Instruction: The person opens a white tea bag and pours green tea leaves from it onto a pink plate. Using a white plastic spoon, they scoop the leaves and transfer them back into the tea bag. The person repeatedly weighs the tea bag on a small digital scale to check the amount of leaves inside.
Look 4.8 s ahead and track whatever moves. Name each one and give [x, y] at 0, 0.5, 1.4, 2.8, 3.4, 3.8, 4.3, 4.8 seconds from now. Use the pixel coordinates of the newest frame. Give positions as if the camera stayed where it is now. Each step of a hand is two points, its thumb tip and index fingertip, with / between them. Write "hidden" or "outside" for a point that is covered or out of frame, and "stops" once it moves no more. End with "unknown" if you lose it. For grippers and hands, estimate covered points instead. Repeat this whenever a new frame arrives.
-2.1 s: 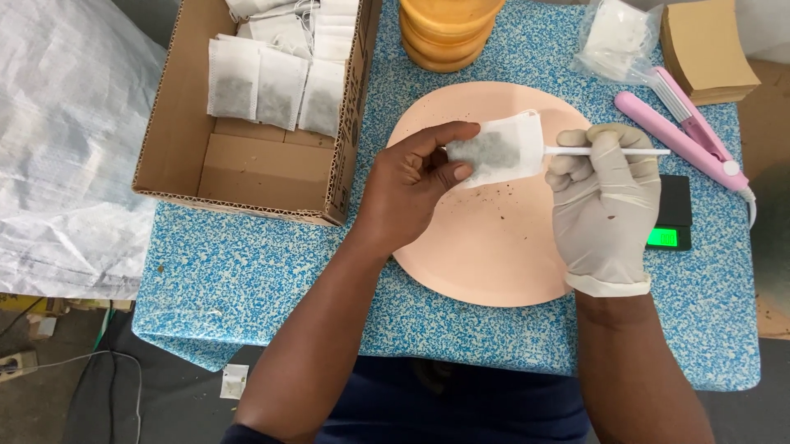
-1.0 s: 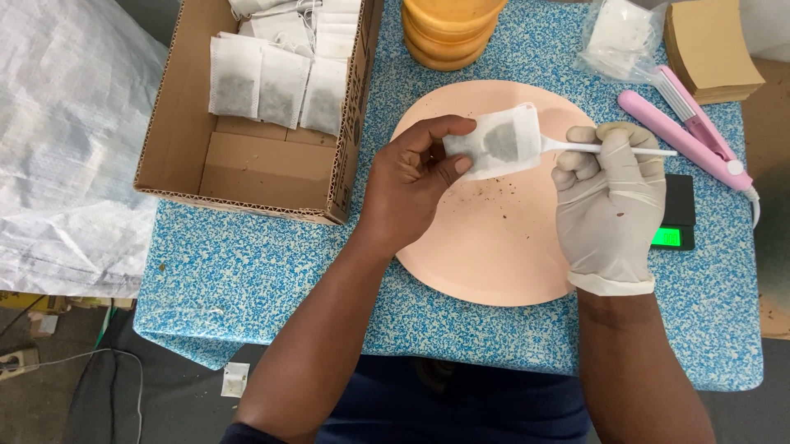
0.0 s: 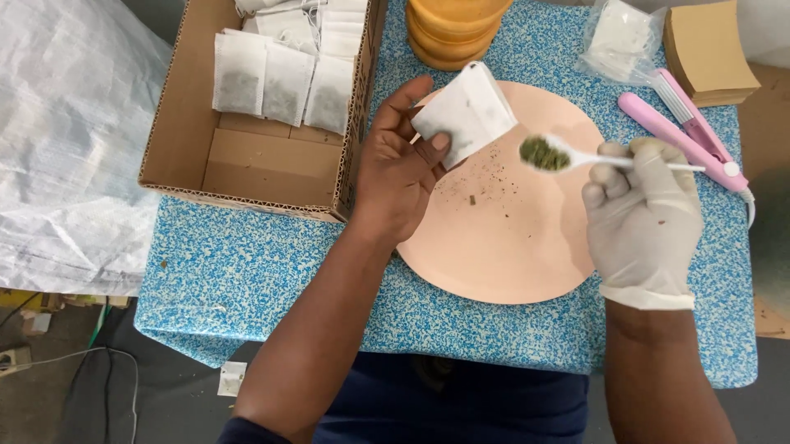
white tea bag: [467, 115] [443, 121] [473, 120] [517, 190] [503, 172] stops
white plastic spoon: [602, 159] [583, 224] [580, 252] stops
left hand: [445, 138]/[423, 84] [421, 120]/[422, 108] [438, 131]/[448, 113] [511, 188]/[516, 180] [500, 171]/[502, 166] stops
right hand: [641, 146]/[639, 151] [606, 213]/[615, 214] [628, 276]/[643, 259] [533, 199]/[532, 189] [715, 249]/[705, 213] [679, 242]/[677, 207] [665, 244]/[686, 203] [723, 251]/[703, 231]

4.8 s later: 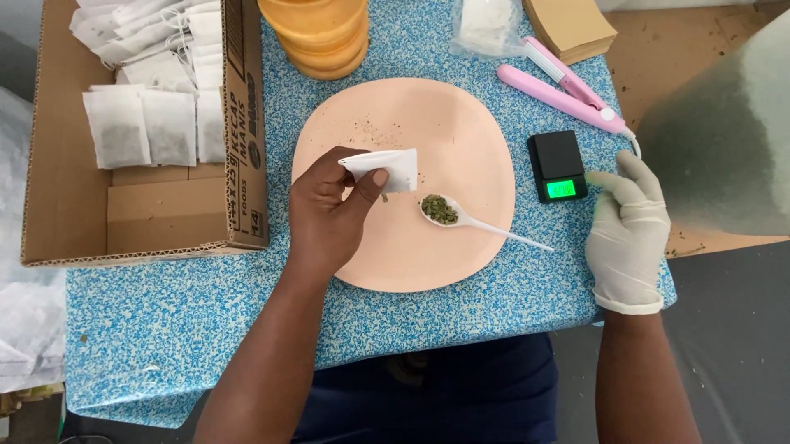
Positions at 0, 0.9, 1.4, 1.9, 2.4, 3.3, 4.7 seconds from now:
white tea bag: [384, 170] [385, 171] [397, 178] [408, 177] [554, 144] [559, 150] [560, 150]
left hand: [382, 172]/[383, 166] [383, 173]/[386, 164] [391, 178]/[392, 170] [404, 189]/[406, 179] [405, 190]/[404, 161] [403, 190]/[406, 167] [406, 190]/[407, 167]
right hand: [608, 192]/[588, 178] [600, 196]/[580, 183] [588, 195]/[580, 163] [429, 187]/[429, 157] [565, 168]/[574, 131] [582, 158]/[589, 131] [633, 145]/[620, 135]

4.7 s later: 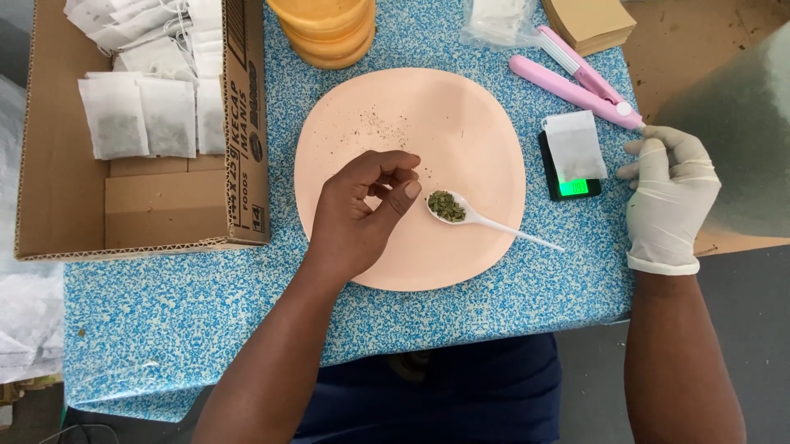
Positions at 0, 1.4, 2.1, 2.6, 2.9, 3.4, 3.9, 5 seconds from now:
white tea bag: [574, 146] [574, 146] [575, 148] [570, 114] [450, 153] [388, 163] [393, 156] [416, 193]
white plastic spoon: [490, 223] [490, 223] [490, 223] [490, 223] [490, 223] [490, 223] [489, 224] [518, 176]
left hand: [415, 186]/[416, 162] [409, 184]/[413, 160] [410, 184]/[412, 160] [414, 188]/[415, 161] [425, 205]/[408, 144] [377, 166]/[366, 167] [376, 164]/[374, 171] [393, 191]/[412, 181]
right hand: [653, 142]/[639, 131] [601, 119]/[583, 89] [585, 124]/[568, 112] [614, 107]/[587, 82] [513, 124]/[476, 131] [547, 196]/[544, 155] [518, 243]/[516, 221] [568, 174]/[564, 161]

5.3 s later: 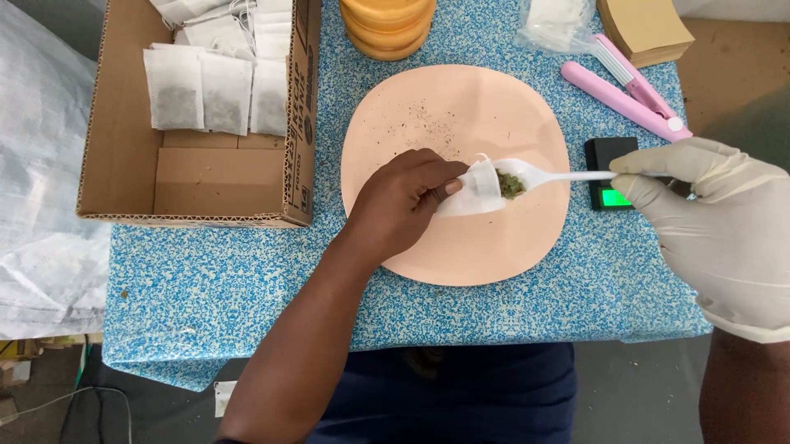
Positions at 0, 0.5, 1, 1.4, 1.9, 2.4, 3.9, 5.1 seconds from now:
white tea bag: [472, 190] [469, 187] [468, 186] [468, 183] [451, 146] [437, 128] [479, 175] [485, 187]
white plastic spoon: [571, 176] [566, 175] [565, 179] [567, 178] [580, 177] [517, 213] stops
left hand: [453, 184]/[469, 173] [450, 180]/[465, 172] [450, 179]/[464, 170] [448, 176]/[464, 166] [428, 149]/[441, 133] [417, 140]/[422, 114] [482, 198]/[479, 159] [475, 188]/[476, 182]
right hand: [617, 173]/[616, 160] [612, 175]/[613, 160] [606, 182]/[610, 167] [607, 186]/[610, 172] [615, 192]/[620, 179] [552, 214]/[569, 187] [518, 159]/[522, 153] [510, 182]/[520, 158]

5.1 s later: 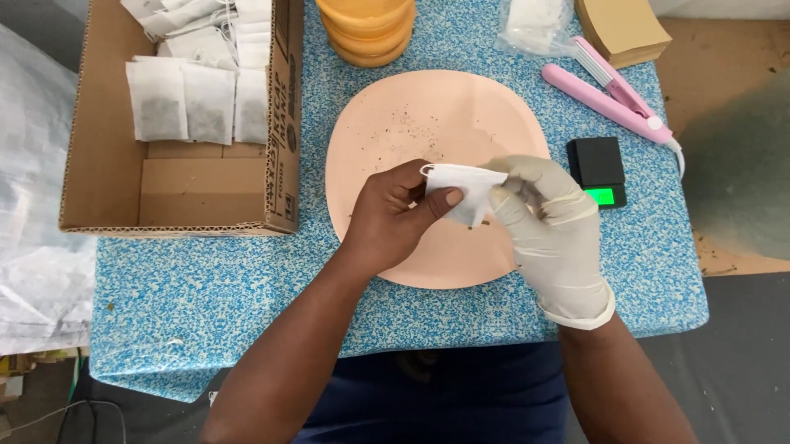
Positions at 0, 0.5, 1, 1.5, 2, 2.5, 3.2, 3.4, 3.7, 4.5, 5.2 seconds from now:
white tea bag: [463, 192] [448, 178] [446, 176] [447, 177] [447, 177] [447, 177] [450, 179] [455, 183] [457, 185] [619, 154] [608, 152]
left hand: [455, 193]/[456, 188] [443, 180]/[445, 170] [442, 179]/[443, 172] [441, 179]/[443, 171] [441, 179]/[443, 168] [443, 180]/[443, 171] [444, 181]/[445, 173] [450, 185]/[449, 185] [452, 187]/[452, 183] [456, 192]/[460, 183] [455, 190]/[458, 179]
right hand: [488, 186]/[497, 162] [591, 191]/[606, 155] [615, 184]/[599, 159] [629, 176]/[599, 158] [658, 168]/[661, 132] [698, 185]/[627, 186] [686, 180]/[635, 180] [663, 188]/[660, 156] [489, 220]/[497, 180] [643, 171]/[674, 146] [668, 156]/[679, 139]

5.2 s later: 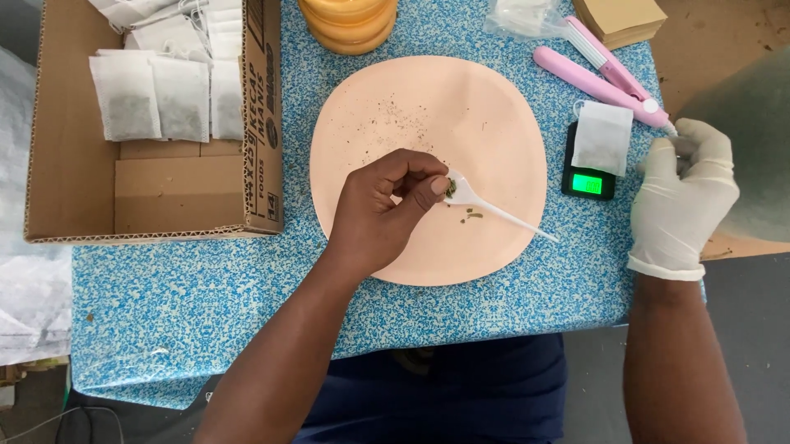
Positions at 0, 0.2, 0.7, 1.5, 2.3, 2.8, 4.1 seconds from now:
white tea bag: [602, 138] [602, 138] [602, 138] [602, 138] [602, 138] [602, 138] [650, 108]
right hand: [665, 141]/[676, 124] [672, 146]/[684, 133] [683, 146]/[690, 132] [681, 145]/[688, 133] [658, 139]/[672, 128] [660, 113]/[672, 101] [699, 118]/[744, 78]

